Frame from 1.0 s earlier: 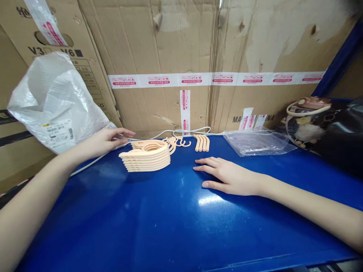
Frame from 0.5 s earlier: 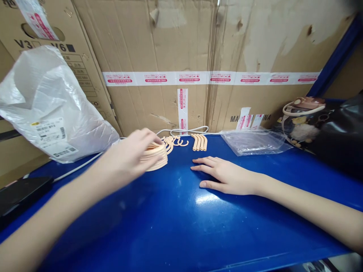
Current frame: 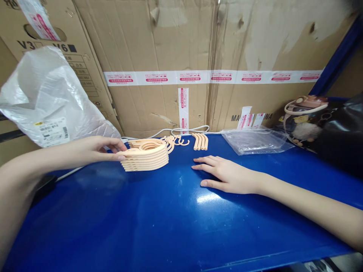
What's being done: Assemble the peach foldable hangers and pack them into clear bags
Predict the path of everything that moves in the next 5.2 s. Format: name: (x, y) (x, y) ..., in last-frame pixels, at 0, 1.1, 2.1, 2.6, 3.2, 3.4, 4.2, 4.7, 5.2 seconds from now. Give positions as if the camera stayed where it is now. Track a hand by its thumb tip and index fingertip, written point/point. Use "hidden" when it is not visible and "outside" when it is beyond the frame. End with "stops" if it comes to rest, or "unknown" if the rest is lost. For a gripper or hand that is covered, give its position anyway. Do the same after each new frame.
peach curved hanger arm: (203, 141) (203, 141) (204, 141) (217, 157) (200, 194) stops
peach curved hanger arm: (206, 141) (206, 141) (207, 142) (221, 161) (204, 200) stops
peach hanger hook: (177, 141) (177, 141) (177, 141) (177, 141) (177, 141) (177, 141) (179, 136) (173, 159) (172, 162)
left hand: (126, 156)/(127, 156) (164, 150)/(163, 142) (190, 188)/(190, 170) (192, 189)/(194, 165) (186, 203)/(184, 201) (192, 178)/(185, 169) (171, 141)/(162, 143) (171, 141)/(168, 141) (173, 134)/(171, 132)
right hand: (202, 186)/(192, 169) (202, 186)/(191, 168) (202, 137)/(208, 134) (218, 159)/(212, 150) (186, 149)/(183, 147) (180, 145)/(179, 143) (181, 146)/(183, 146) (179, 174)/(180, 175) (177, 176)/(177, 175)

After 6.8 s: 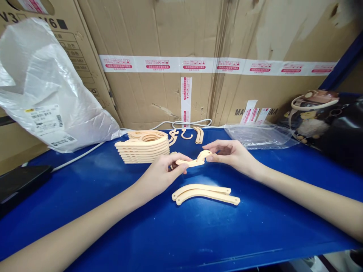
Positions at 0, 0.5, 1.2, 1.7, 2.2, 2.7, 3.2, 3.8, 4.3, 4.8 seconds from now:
peach curved hanger arm: (201, 187) (201, 187) (201, 187) (201, 187) (201, 187) (201, 187) (201, 187) (201, 187) (201, 187) (204, 180)
peach hanger hook: hidden hidden hidden hidden hidden (184, 168) (184, 168) (204, 176) (204, 166) (204, 149)
left hand: (190, 166)/(193, 165) (193, 177)/(194, 162) (194, 175)/(197, 161) (194, 174)/(199, 162) (193, 173)/(198, 159) (181, 168)/(181, 169) (181, 169)/(178, 174) (192, 182)/(194, 187) (189, 178)/(191, 174) (187, 176)/(179, 179)
right hand: (207, 159)/(203, 151) (210, 158)/(208, 155) (211, 155)/(206, 153) (212, 155)/(208, 152) (212, 154)/(208, 151) (206, 170)/(200, 169) (205, 174)/(197, 175) (208, 170)/(195, 156) (210, 160)/(208, 161) (207, 155)/(215, 161)

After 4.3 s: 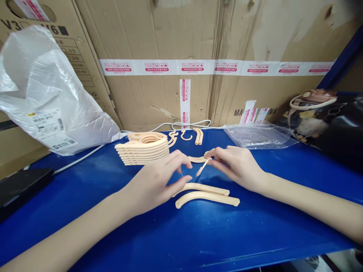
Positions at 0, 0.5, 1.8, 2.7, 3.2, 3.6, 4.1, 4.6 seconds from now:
peach curved hanger arm: (201, 187) (203, 180) (180, 175) (177, 172) (177, 172) (174, 176) (174, 183) (168, 188)
peach curved hanger arm: (207, 196) (207, 196) (207, 196) (207, 196) (207, 196) (207, 196) (202, 200) (209, 171)
peach hanger hook: (202, 167) (203, 150) (207, 154) (210, 152) (209, 152) (205, 155) (195, 152) (183, 151)
left hand: (188, 179)/(191, 175) (186, 177)/(178, 179) (192, 178)/(194, 178) (193, 179)/(199, 173) (195, 180)/(198, 177) (196, 180)/(199, 178) (194, 179)/(195, 176) (189, 167)/(194, 169)
right hand: (209, 161)/(207, 161) (206, 155)/(214, 161) (205, 161)/(204, 152) (207, 160)/(208, 145) (206, 160)/(200, 138) (203, 167)/(197, 142) (203, 211)/(196, 198) (208, 172)/(207, 175)

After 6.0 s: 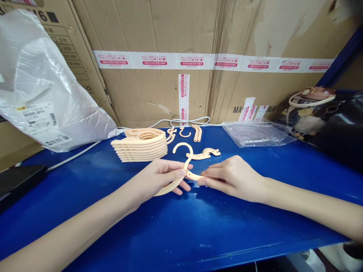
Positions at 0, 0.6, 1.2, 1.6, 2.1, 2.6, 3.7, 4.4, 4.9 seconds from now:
peach curved hanger arm: (166, 190) (171, 187) (162, 179) (189, 185) (207, 181) (210, 176) (204, 178) (204, 181) (205, 175)
peach curved hanger arm: (204, 179) (205, 179) (195, 150) (205, 144) (202, 153) (209, 148) (202, 159) (210, 151) (210, 148)
peach hanger hook: (185, 152) (190, 153) (188, 152) (199, 151) (206, 162) (211, 159) (208, 167) (207, 160) (208, 156)
small peach hanger extension: (204, 154) (204, 154) (204, 154) (204, 154) (204, 154) (194, 162) (177, 166) (178, 168) (185, 171)
left hand: (193, 172)/(197, 172) (196, 174)/(198, 185) (195, 179)/(179, 188) (198, 195)/(196, 192) (197, 193)/(201, 173) (190, 173)/(189, 164) (174, 171)/(179, 171) (185, 168)/(173, 178) (189, 172)/(180, 185)
right hand: (201, 182)/(205, 186) (201, 182)/(207, 186) (207, 173)/(196, 161) (208, 155)/(208, 161) (216, 159)/(213, 157) (218, 153)/(212, 146) (204, 178)/(202, 171) (204, 185)/(201, 181) (203, 181)/(195, 174)

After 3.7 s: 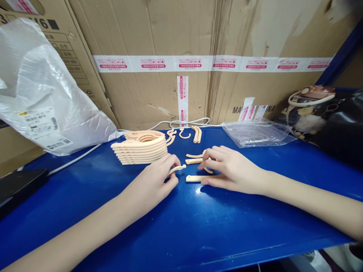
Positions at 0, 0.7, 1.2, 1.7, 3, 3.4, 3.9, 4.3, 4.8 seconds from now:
peach curved hanger arm: (201, 160) (209, 153) (209, 149) (210, 149) (210, 154) (209, 154) (207, 153) (200, 150) (196, 154)
peach hanger hook: (208, 168) (206, 162) (207, 158) (207, 157) (206, 161) (207, 161) (205, 161) (200, 157) (199, 162)
small peach hanger extension: (176, 168) (178, 171) (184, 173) (184, 180) (184, 187) (184, 188) (183, 192) stops
left hand: (174, 173)/(179, 173) (185, 170)/(173, 180) (188, 174)/(179, 187) (190, 186)/(180, 190) (191, 186)/(177, 190) (191, 186)/(177, 191) (192, 192)/(182, 194) (191, 190)/(184, 195) (192, 196)/(183, 198)
right hand: (203, 179)/(202, 172) (203, 187)/(201, 182) (203, 182)/(195, 176) (203, 184)/(192, 176) (204, 187)/(192, 181) (205, 188)/(193, 183) (204, 192)/(193, 184) (205, 181)/(201, 175) (207, 159)/(204, 162)

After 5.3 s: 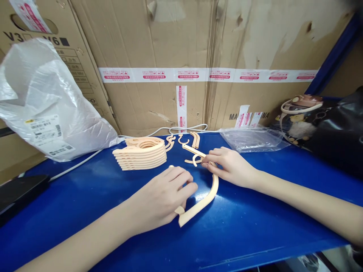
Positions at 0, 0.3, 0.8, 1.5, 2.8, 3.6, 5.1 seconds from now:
peach curved hanger arm: (202, 204) (196, 202) (195, 202) (200, 193) (177, 171) (176, 166) (175, 163)
peach curved hanger arm: (197, 153) (199, 153) (198, 153) (197, 173) (184, 192) (184, 197) (188, 176)
peach hanger hook: (196, 159) (197, 159) (195, 158) hidden (181, 184) (179, 180) hidden
small peach hanger extension: (180, 209) (188, 194) (184, 192) hidden (188, 173) (186, 165) hidden
small peach hanger extension: (192, 162) (192, 162) (192, 162) (192, 162) (212, 169) (215, 166) (205, 165)
left hand: (182, 193)/(192, 195) (184, 190)/(194, 179) (192, 198)/(192, 192) (187, 189)/(194, 187) (175, 177)/(184, 181) (175, 170)/(183, 171) (195, 177)/(188, 183)
right hand: (205, 164)/(202, 166) (202, 165)/(203, 169) (202, 164)/(201, 168) (202, 178)/(201, 173) (216, 162)/(208, 171) (211, 162)/(212, 163) (206, 165)/(212, 176)

